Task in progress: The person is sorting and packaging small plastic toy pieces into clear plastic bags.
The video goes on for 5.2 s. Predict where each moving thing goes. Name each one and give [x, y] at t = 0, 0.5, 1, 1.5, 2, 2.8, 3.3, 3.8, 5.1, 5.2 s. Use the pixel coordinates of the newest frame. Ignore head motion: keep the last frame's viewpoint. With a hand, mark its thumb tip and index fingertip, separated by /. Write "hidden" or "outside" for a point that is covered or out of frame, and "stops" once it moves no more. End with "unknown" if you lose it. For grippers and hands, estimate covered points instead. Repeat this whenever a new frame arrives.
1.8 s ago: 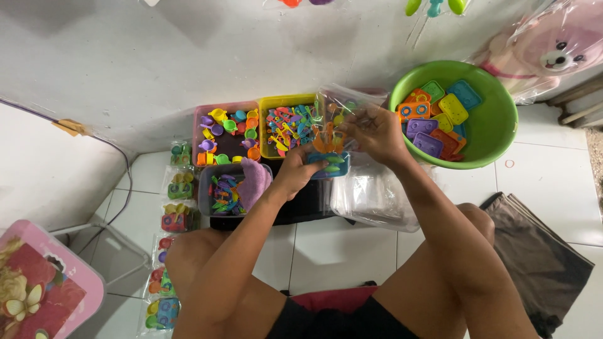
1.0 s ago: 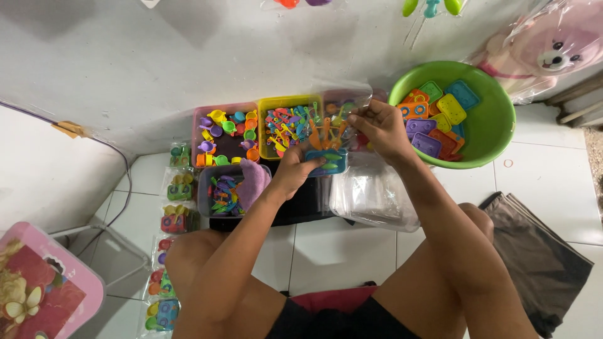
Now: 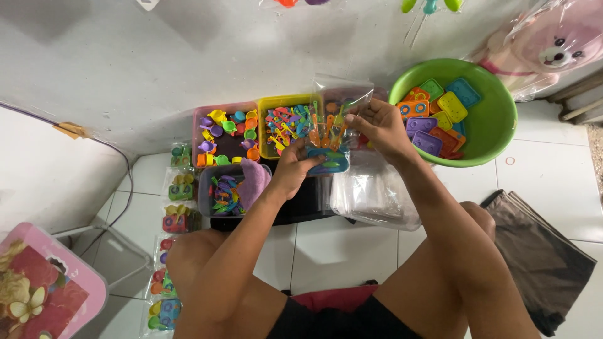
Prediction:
clear plastic bag with blue toy stove and utensils: [331, 137] [333, 142] [334, 139] [334, 140] [331, 136] [320, 133] [320, 132] [320, 133] [299, 137] [294, 137]
left hand: [328, 157]/[325, 143] [326, 164]/[327, 150] [324, 163]/[327, 148] [319, 161]/[325, 144] [333, 163]/[326, 141] [313, 136]/[321, 124] [305, 138]/[315, 127] [306, 130]/[312, 130] [280, 121]/[290, 113] [272, 119]/[282, 110]
right hand: [345, 117]/[350, 114] [335, 127]/[342, 123] [339, 127]/[342, 125] [350, 119]/[347, 113] [345, 123]/[345, 122] [333, 155]/[340, 92] [331, 156]/[336, 96] [324, 155]/[344, 91] [320, 170]/[320, 149] [316, 181]/[312, 170]

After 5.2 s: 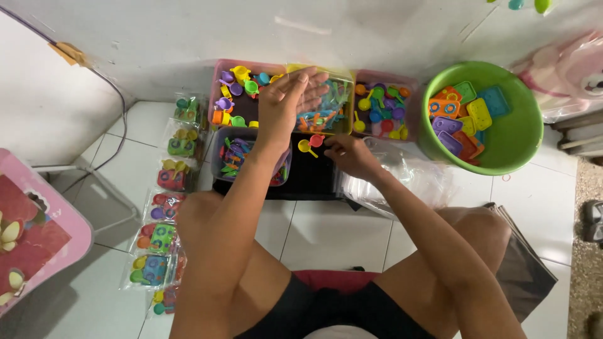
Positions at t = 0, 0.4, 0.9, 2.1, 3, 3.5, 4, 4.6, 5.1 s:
clear plastic bag with blue toy stove and utensils: [325, 100] [321, 107] [317, 106] [362, 119] [340, 120] [341, 126] stops
yellow toy pan: [304, 146] [304, 146] [318, 151] hidden [404, 72] [414, 62] [375, 85] [377, 84] [366, 98]
left hand: [305, 76]/[316, 68] [307, 79]/[315, 67] [306, 86]/[313, 68] [356, 104]/[363, 88] [338, 96]/[342, 95] [350, 105]/[353, 109] [343, 107]/[352, 114] [345, 104]/[349, 122] [349, 99]/[349, 122]
right hand: [328, 154]/[325, 141] [312, 160]/[311, 149] [319, 159]/[320, 140] [364, 105]/[361, 100] [386, 74]/[385, 63] [406, 62]/[412, 52] [361, 92]/[362, 85] [360, 101]/[362, 80] [359, 96]/[362, 92]

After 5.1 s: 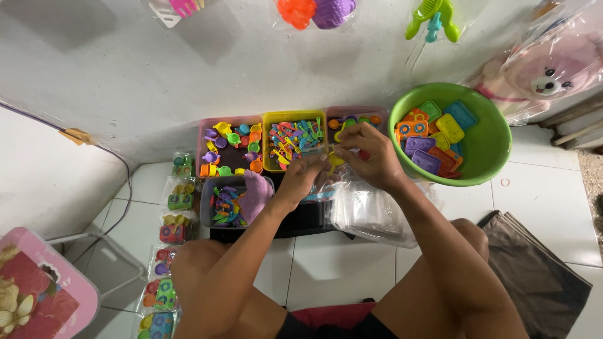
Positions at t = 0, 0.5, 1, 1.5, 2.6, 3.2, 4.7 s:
clear plastic bag with blue toy stove and utensils: [323, 181] [329, 162] [335, 158] [338, 162] [311, 136] [303, 137] [302, 146]
yellow toy pan: [336, 158] [337, 153] [342, 152] [346, 151] [315, 136] [304, 141] [313, 153]
left hand: [327, 154]/[331, 175] [326, 164]/[332, 162] [335, 175]/[334, 172] [334, 188]/[341, 171] [308, 148]/[313, 148] [309, 142]/[303, 136] [285, 141]/[293, 135]
right hand: [336, 151]/[338, 148] [344, 142]/[346, 125] [341, 149]/[342, 143] [350, 136]/[352, 119] [332, 154]/[332, 139] [325, 160]/[325, 144] [310, 201]/[305, 191]

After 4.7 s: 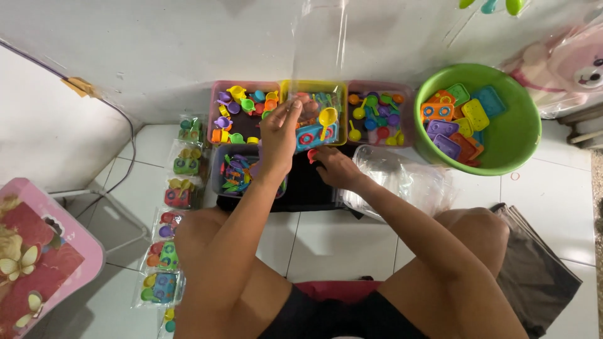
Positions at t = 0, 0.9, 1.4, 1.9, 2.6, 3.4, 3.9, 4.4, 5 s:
clear plastic bag with blue toy stove and utensils: [316, 109] [313, 110] [312, 100] [342, 118] [353, 127] [353, 126] [351, 119] stops
yellow toy pan: [327, 118] [326, 122] [324, 110] [336, 135] [340, 151] [345, 146] [349, 139] stops
red toy pan: [312, 155] [306, 178] [329, 148] [403, 71] [386, 86] [372, 96] [350, 100] [351, 104] [348, 98]
left hand: [298, 102]/[307, 97] [298, 101]/[310, 100] [296, 92]/[305, 91] [328, 119]/[332, 121] [331, 135]/[336, 137] [332, 131]/[339, 126] [330, 123]/[339, 129] [330, 122]/[342, 120] [328, 121]/[336, 112]
right hand: [316, 170]/[312, 159] [310, 179]/[307, 177] [331, 148]/[328, 144] [408, 73]/[403, 63] [381, 93]/[390, 78] [380, 90]/[384, 87] [365, 105]/[384, 62] [362, 102]/[380, 60] [349, 103]/[361, 81]

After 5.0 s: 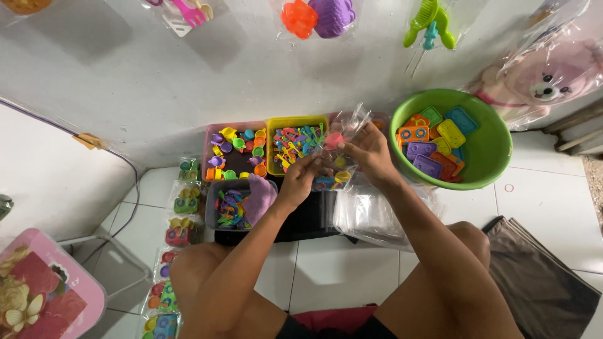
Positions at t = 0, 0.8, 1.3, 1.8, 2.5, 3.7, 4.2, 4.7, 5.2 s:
clear plastic bag with blue toy stove and utensils: [337, 158] [333, 162] [333, 163] [328, 163] [322, 164] [322, 160] [328, 158] [327, 151] [324, 154]
yellow toy pan: [342, 176] [341, 176] [345, 176] [338, 174] [334, 174] [332, 167] [336, 166] hidden hidden
red toy pan: [334, 140] [331, 149] [329, 152] [326, 154] [321, 151] [322, 149] [328, 155] [325, 152] [323, 156]
left hand: [319, 161]/[328, 152] [318, 156]/[329, 154] [317, 154]/[330, 156] [324, 155]/[323, 147] [317, 153]/[317, 144] [317, 150]/[318, 146] [325, 149]/[324, 142] [317, 144]/[321, 140] [315, 143]/[316, 143]
right hand: [335, 145]/[346, 125] [338, 154]/[343, 131] [336, 157]/[339, 143] [331, 159]/[333, 148] [336, 157]/[335, 152] [335, 155]/[335, 144] [336, 149]/[338, 143] [325, 163]/[331, 144] [320, 166]/[325, 152]

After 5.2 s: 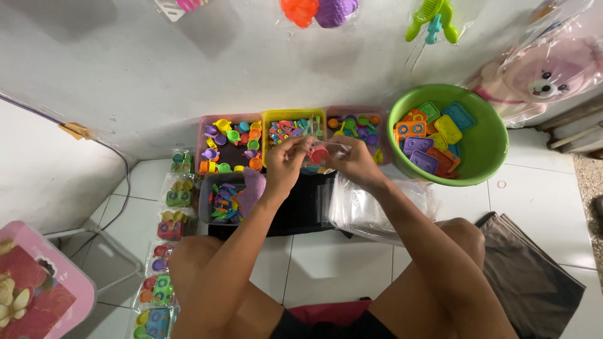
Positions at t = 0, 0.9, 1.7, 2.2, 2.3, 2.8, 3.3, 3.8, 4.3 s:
clear plastic bag with blue toy stove and utensils: [320, 153] [336, 152] [333, 147] [328, 144] [325, 144] [321, 140] [322, 139] [323, 137] [322, 145]
yellow toy pan: hidden [344, 165] [339, 160] [339, 153] [338, 152] [332, 156] stops
left hand: [311, 141]/[312, 141] [332, 173]/[329, 161] [334, 165]/[330, 155] [328, 153]/[328, 148] [328, 151]/[325, 147] [324, 147]/[322, 147] [309, 143]/[310, 146] [303, 139]/[305, 139] [301, 141]/[296, 134]
right hand: [316, 164]/[321, 150] [337, 142]/[341, 129] [333, 149]/[338, 147] [338, 138]/[341, 137] [340, 140]/[343, 138] [335, 145]/[337, 137] [340, 142]/[343, 136] [343, 139]/[347, 134] [345, 136]/[354, 124]

